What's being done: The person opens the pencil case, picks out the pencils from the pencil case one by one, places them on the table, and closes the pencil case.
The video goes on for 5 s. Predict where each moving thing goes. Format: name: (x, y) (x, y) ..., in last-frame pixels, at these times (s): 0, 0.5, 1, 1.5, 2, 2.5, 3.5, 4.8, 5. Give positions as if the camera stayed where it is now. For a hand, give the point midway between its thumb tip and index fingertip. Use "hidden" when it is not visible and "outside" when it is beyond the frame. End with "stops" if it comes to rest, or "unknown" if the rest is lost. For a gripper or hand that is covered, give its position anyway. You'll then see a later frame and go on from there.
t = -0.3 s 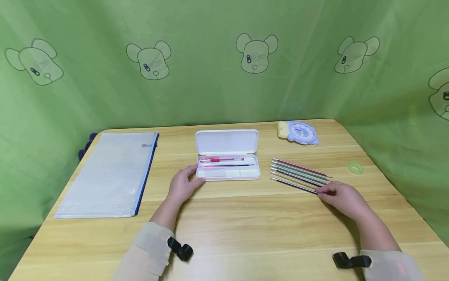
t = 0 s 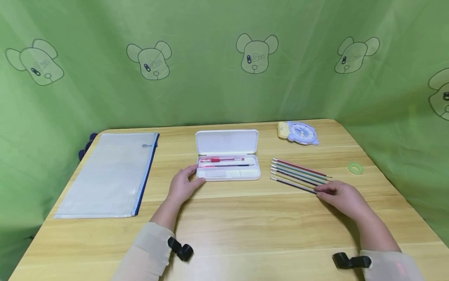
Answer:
dark blue pencil: (227, 165) (227, 165) (227, 165) (227, 165) (226, 164) (228, 160) (253, 160) (297, 192) (297, 192)
right hand: (325, 191) (299, 173) (266, 160) (251, 161) (251, 163) (250, 161) (283, 165) (327, 199) (327, 199)

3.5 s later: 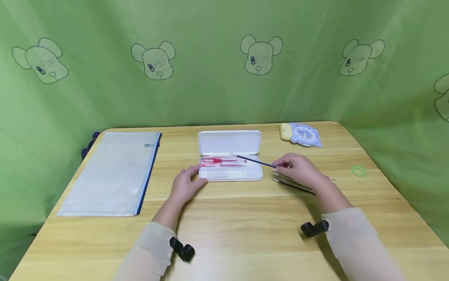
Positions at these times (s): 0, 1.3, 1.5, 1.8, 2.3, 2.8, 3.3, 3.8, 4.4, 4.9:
dark blue pencil: (256, 162) (301, 195) (301, 194) (301, 194) (296, 193) stops
right hand: (285, 167) (329, 202) (329, 202) (328, 201) (313, 182) (290, 161) (276, 143) (269, 135) (272, 149) (271, 164)

